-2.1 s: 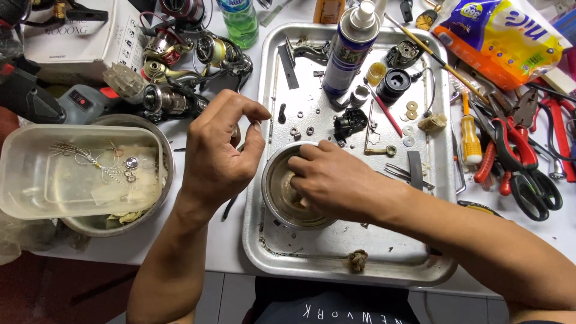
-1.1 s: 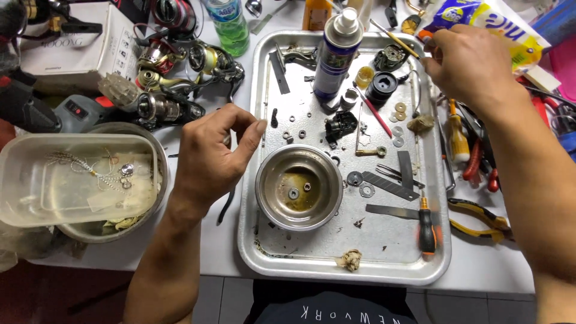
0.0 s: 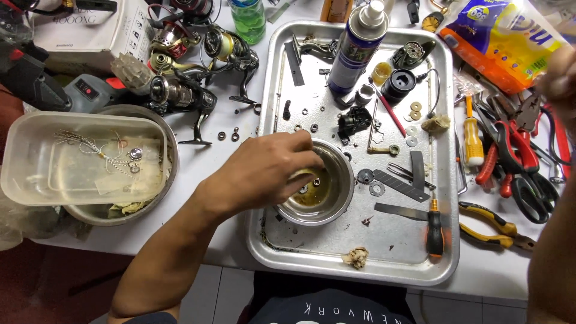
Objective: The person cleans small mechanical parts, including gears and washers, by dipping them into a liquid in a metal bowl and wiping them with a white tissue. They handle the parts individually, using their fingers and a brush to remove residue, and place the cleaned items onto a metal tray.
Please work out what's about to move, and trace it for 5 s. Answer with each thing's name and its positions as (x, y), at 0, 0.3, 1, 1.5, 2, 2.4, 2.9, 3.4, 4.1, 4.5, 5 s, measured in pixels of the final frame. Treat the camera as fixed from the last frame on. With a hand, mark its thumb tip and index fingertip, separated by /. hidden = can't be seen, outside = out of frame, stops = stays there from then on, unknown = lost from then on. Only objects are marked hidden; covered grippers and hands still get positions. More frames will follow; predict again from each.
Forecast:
long wooden-handled paintbrush: (458, 106) (469, 137) (441, 172) (446, 179) (448, 186) (442, 198) (440, 169) (443, 165) (446, 217) (447, 226) (451, 203)
left hand: (313, 184)/(319, 168) (304, 183)/(309, 174) (318, 183)/(310, 180) (319, 180)/(309, 180) (321, 178)/(309, 178) (322, 178)/(309, 178) (316, 182)/(314, 170) (318, 181)/(320, 176) (318, 171)/(317, 174) (319, 170)/(314, 172) (322, 167)/(317, 171)
right hand: (560, 94)/(541, 91) (466, 137)/(429, 144) (354, 185)/(346, 181) (343, 189)/(345, 180) (343, 186)/(343, 181) (340, 191)/(346, 186) (342, 178)/(341, 178) (344, 178)/(341, 179) (358, 193)/(349, 192) (359, 193)/(351, 193) (357, 188)/(352, 185)

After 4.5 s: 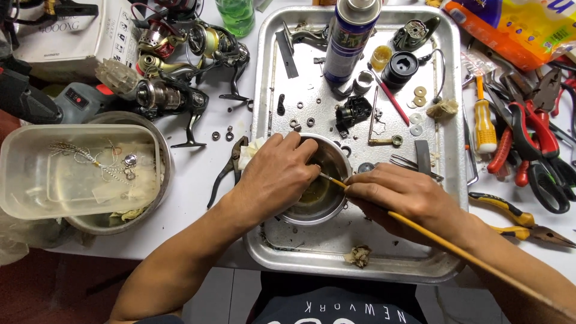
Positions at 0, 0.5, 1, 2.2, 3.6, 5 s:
long wooden-handled paintbrush: (439, 240) (448, 213) (437, 211) (416, 249) (421, 248) (427, 221)

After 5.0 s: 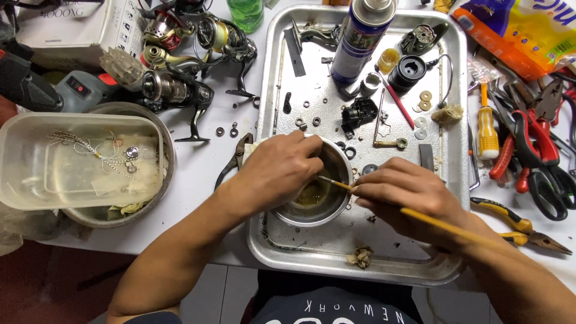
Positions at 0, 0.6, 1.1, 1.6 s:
long wooden-handled paintbrush: (436, 223) (455, 239) (454, 238) (457, 203)
crumpled white tissue: (251, 150) (296, 167) (298, 169) (301, 170)
left hand: (318, 167)/(313, 169) (317, 177)/(319, 167) stops
right hand: (357, 195)/(354, 194) (378, 211)/(372, 197) (371, 206)/(367, 193) (383, 191)/(371, 183)

